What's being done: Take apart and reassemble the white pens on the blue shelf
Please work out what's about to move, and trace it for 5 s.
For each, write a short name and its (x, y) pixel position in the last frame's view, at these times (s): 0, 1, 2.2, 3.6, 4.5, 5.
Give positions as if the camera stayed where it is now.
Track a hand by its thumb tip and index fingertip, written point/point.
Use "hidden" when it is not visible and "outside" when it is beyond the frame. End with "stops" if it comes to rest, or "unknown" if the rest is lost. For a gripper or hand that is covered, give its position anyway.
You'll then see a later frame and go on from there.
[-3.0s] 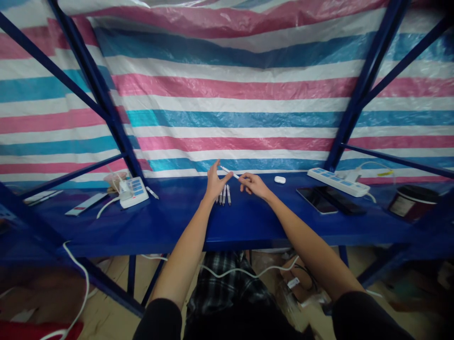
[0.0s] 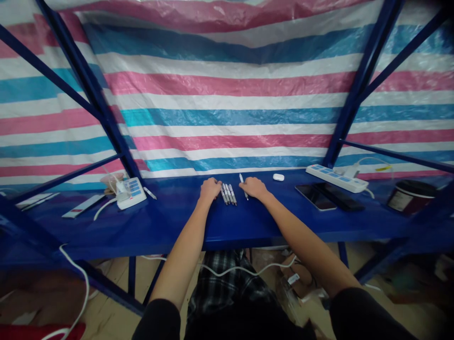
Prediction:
white pen: (243, 185) (234, 181) (232, 182) (224, 182) stops
left hand: (222, 182)/(219, 183) (236, 181)/(238, 181) (234, 184)/(237, 181) (229, 182)/(230, 182) stops
right hand: (239, 185)/(243, 188) (239, 179)/(239, 179) (237, 181)/(237, 179) (246, 180)/(244, 175) (248, 175)/(247, 172) (247, 174)/(245, 171)

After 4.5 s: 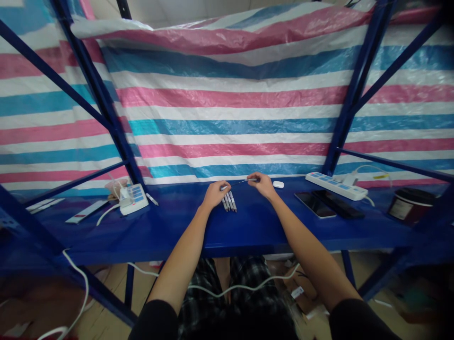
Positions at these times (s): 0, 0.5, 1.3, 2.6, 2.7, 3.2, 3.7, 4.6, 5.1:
right hand: (248, 182)/(248, 179) (247, 181)/(246, 178) (252, 177)/(249, 173) (243, 183)/(243, 182) (243, 182)/(244, 182) (244, 181)/(245, 181) (239, 188)/(238, 187) (243, 184)/(242, 182) (243, 187)/(240, 185)

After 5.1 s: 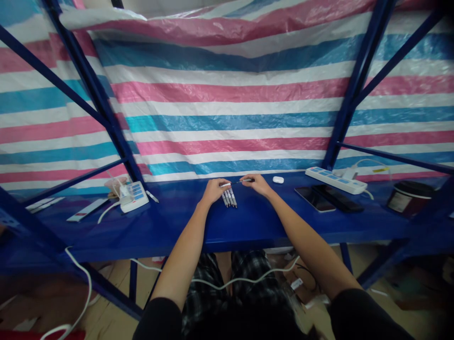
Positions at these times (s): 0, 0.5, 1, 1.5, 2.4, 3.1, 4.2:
white pen: (225, 184) (227, 187) (231, 187) (232, 188) (232, 187) (227, 179) (211, 195)
left hand: (230, 186)/(231, 184) (231, 188)/(233, 185) (234, 189)/(235, 187) (236, 189)/(235, 188) (235, 189)/(234, 186) (230, 178)/(227, 171) (212, 175)/(212, 179)
right hand: (242, 183)/(240, 181) (240, 186)/(239, 184) (237, 189)/(238, 185) (236, 187)/(237, 188) (235, 185)/(237, 190) (236, 183)/(237, 186) (233, 184)/(233, 189)

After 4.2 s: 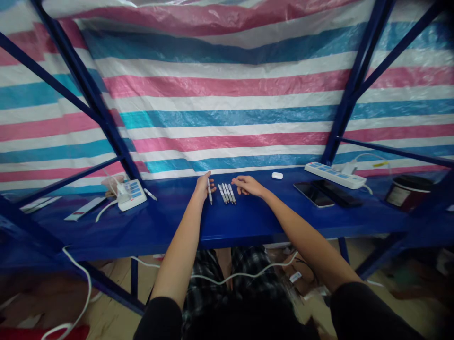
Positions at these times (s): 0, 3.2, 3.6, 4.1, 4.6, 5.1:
white pen: (209, 192) (224, 197) stops
white pen: (232, 194) (232, 194) (232, 194) (243, 192) (228, 175) (233, 181)
left hand: (210, 172)/(210, 176) (219, 183)/(218, 185) (218, 182)/(218, 185) (219, 179)/(220, 181) (228, 176)/(229, 167) (235, 182)/(235, 181)

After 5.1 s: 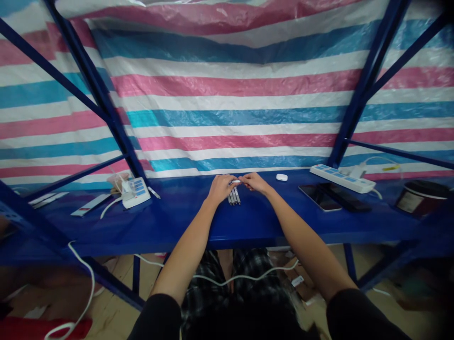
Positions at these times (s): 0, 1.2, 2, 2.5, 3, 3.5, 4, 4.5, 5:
white pen: (236, 181) (233, 181) (233, 181) (227, 181) (224, 180) stops
left hand: (238, 183)/(238, 181) (234, 182)/(236, 179) (234, 183)/(236, 180) (230, 182)/(233, 180) (228, 180)/(229, 179) (227, 180)/(228, 179) (229, 179)/(230, 179) (229, 180)/(231, 177) (227, 180)/(227, 176)
right hand: (236, 177)/(243, 185) (237, 181)/(239, 176) (238, 178)/(239, 178) (241, 178)/(241, 176) (246, 177)/(245, 175) (250, 169)/(247, 173) (242, 175)/(243, 176) (245, 172)/(246, 173) (248, 171)/(248, 171)

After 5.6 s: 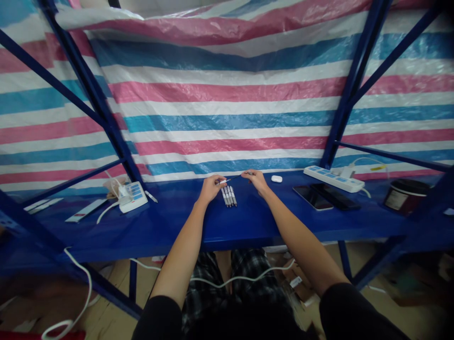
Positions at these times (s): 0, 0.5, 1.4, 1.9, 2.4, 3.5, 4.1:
right hand: (241, 175)/(242, 175) (235, 180)/(236, 180) (242, 173)/(242, 175) (239, 182)/(239, 179) (239, 183)/(239, 180) (232, 185)/(233, 186) (233, 183)/(234, 187)

